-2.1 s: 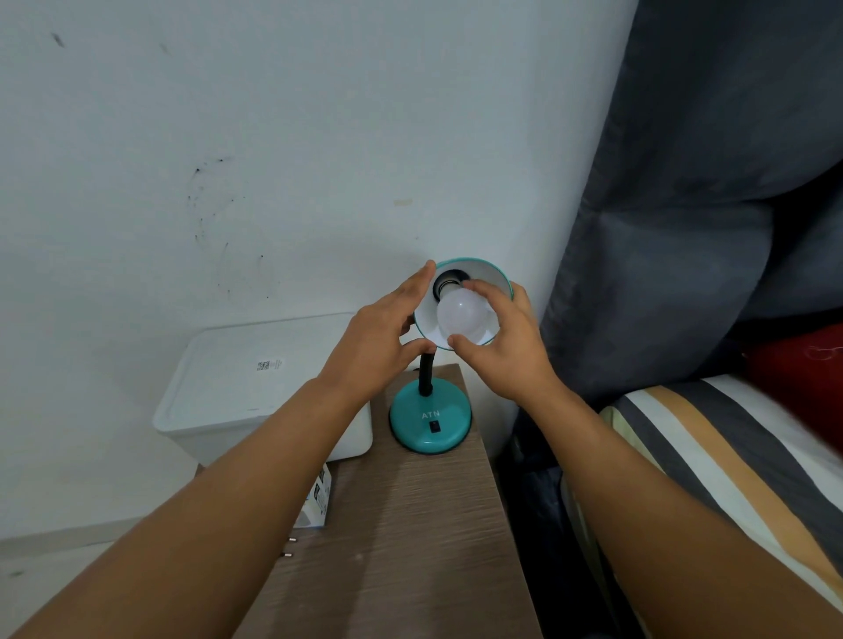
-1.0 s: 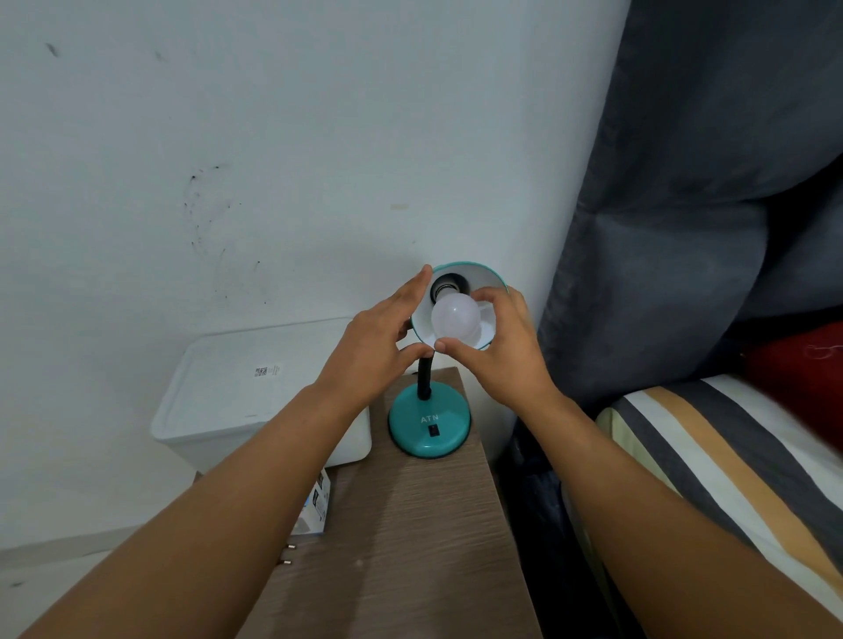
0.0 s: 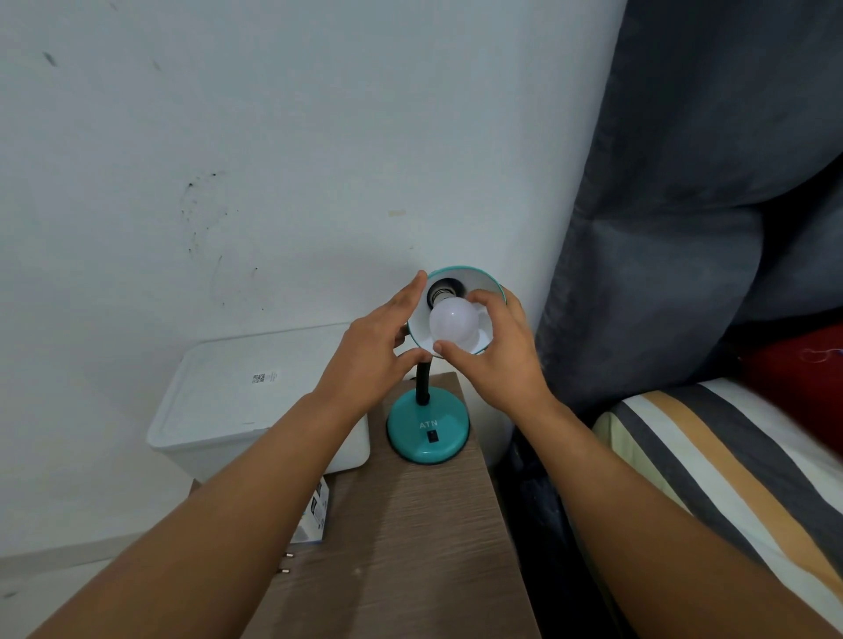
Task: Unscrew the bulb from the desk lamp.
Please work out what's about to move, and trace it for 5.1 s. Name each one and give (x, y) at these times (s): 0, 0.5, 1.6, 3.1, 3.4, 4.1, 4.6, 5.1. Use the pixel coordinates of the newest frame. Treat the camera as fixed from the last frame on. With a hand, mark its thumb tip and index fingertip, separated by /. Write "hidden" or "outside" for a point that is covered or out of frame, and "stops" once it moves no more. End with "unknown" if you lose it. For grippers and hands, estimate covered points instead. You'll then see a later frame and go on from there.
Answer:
right hand: (438, 345)/(466, 297) (440, 347)/(461, 297) (441, 346)/(469, 291) (441, 349)/(473, 291) (440, 345)/(467, 296) (453, 348)/(460, 292) (445, 344)/(462, 290) (456, 347)/(455, 298)

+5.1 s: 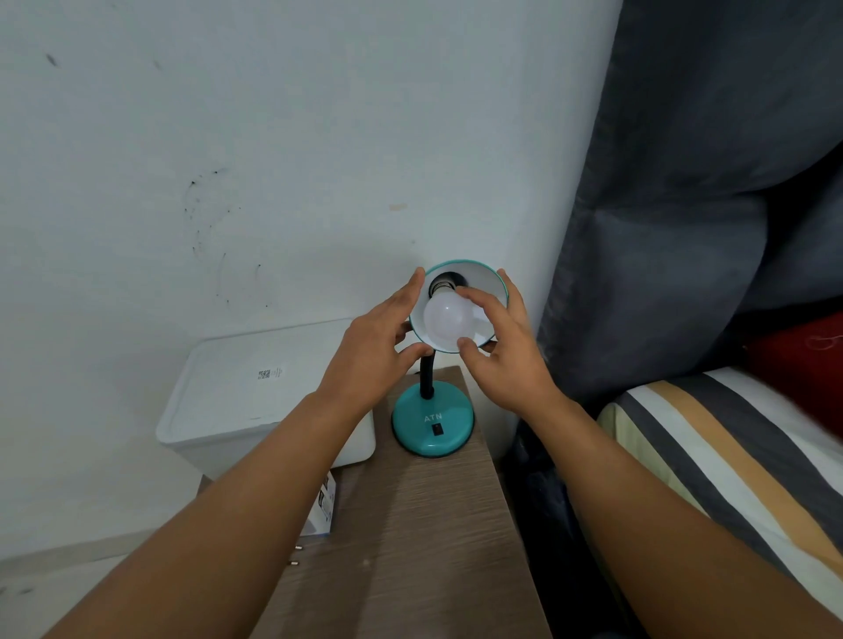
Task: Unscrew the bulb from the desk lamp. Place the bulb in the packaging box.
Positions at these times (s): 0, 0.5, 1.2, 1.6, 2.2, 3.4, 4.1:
white light bulb: (448, 315) (455, 312) (453, 322) (468, 325) (465, 451) (423, 487) (411, 492)
left hand: (429, 346)/(418, 268) (432, 343)/(420, 265) (430, 347)/(420, 269) (436, 354)/(410, 268) (410, 469)/(374, 394) (411, 530)/(387, 477) (358, 572)/(336, 516)
right hand: (458, 340)/(456, 290) (442, 334)/(471, 287) (443, 350)/(459, 296) (460, 360)/(479, 297) (456, 484)/(472, 418) (421, 519)/(437, 463) (388, 532)/(400, 464)

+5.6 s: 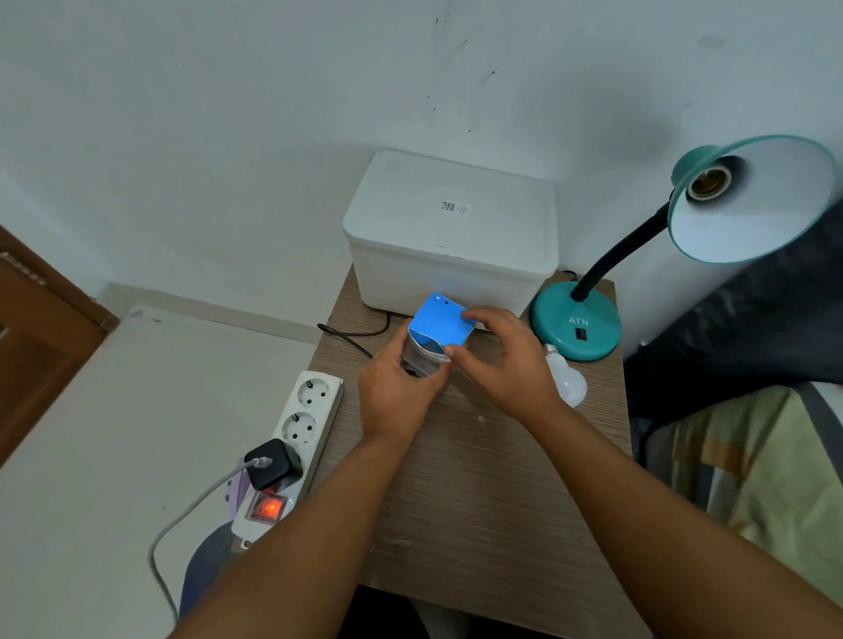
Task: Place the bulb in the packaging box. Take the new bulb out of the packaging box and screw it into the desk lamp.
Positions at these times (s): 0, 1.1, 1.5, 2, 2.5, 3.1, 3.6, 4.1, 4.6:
white light bulb: hidden (448, 331) (448, 331) (451, 330) (457, 327) (497, 307) (545, 328) (557, 350) (571, 357)
blue and white bulb box: (436, 336) (452, 323) (455, 333) (454, 332) (457, 330) (457, 328) (455, 333) (453, 336) (471, 355)
left hand: (458, 357)/(426, 319) (465, 361)/(433, 269) (472, 353)/(433, 264) (472, 355)/(430, 262) (456, 350)/(438, 260) (450, 346)/(440, 263) (446, 345)/(439, 286) (438, 357)/(431, 329) (435, 367)/(432, 328)
right hand: (451, 348)/(464, 317) (481, 291)/(510, 269) (451, 333)/(467, 307) (437, 330)/(465, 332) (444, 323)/(459, 321) (517, 297)/(508, 299) (559, 332)/(565, 300) (574, 356)/(578, 322) (580, 364)/(589, 327)

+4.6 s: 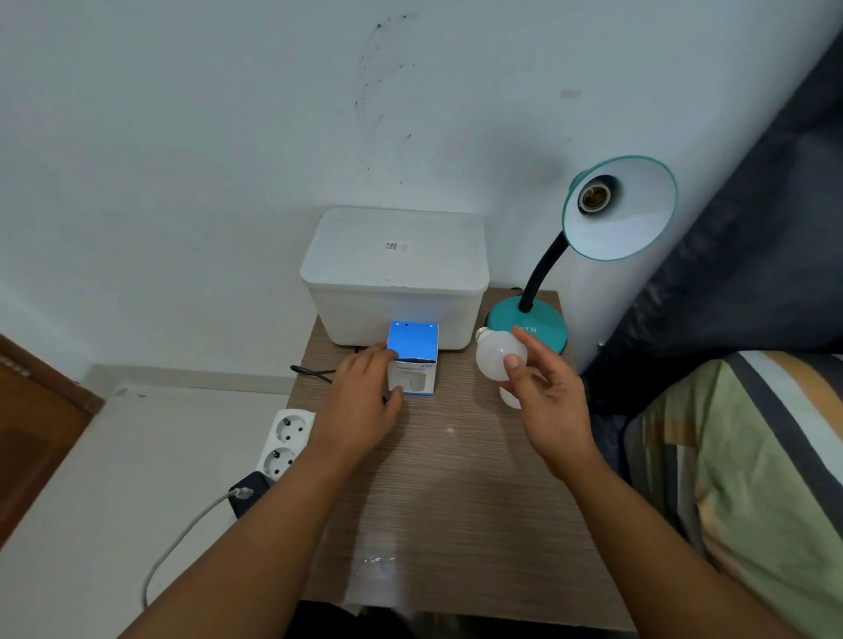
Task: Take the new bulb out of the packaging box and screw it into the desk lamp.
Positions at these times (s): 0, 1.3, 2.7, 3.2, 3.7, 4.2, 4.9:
white light bulb: (499, 353) (628, 212) (619, 216) stops
left hand: (397, 387)/(391, 353) (586, 256)/(616, 144) (586, 253)/(613, 153) stops
right hand: (508, 358)/(514, 327) (607, 244)/(639, 188) (585, 241)/(626, 189) (593, 241)/(639, 183) (591, 244)/(626, 191) (595, 234)/(631, 189) (591, 249)/(632, 189)

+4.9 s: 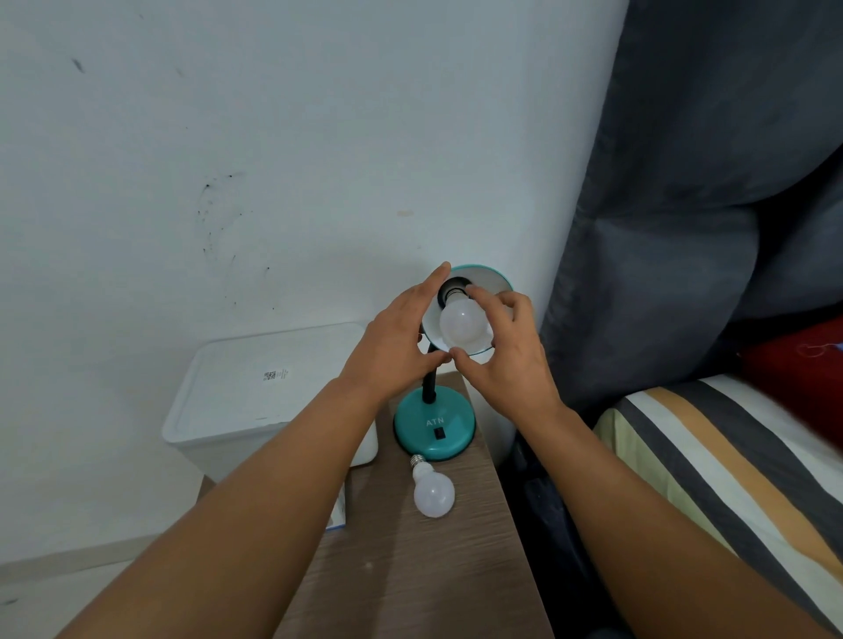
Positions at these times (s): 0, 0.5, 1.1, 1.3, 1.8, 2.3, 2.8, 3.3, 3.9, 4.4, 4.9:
left hand: (457, 351)/(442, 264) (455, 351)/(442, 265) (455, 354)/(442, 266) (456, 354)/(445, 266) (453, 354)/(442, 267) (455, 357)/(444, 268) (455, 354)/(442, 269) (456, 355)/(442, 268) (458, 356)/(442, 268) (433, 353)/(401, 268) (288, 407)/(271, 364)
right hand: (453, 349)/(472, 290) (456, 342)/(481, 295) (455, 342)/(476, 288) (456, 336)/(488, 287) (457, 343)/(478, 289) (460, 333)/(491, 303) (452, 344)/(480, 286) (458, 335)/(482, 293) (456, 338)/(487, 297) (455, 347)/(486, 296) (341, 432)/(352, 372)

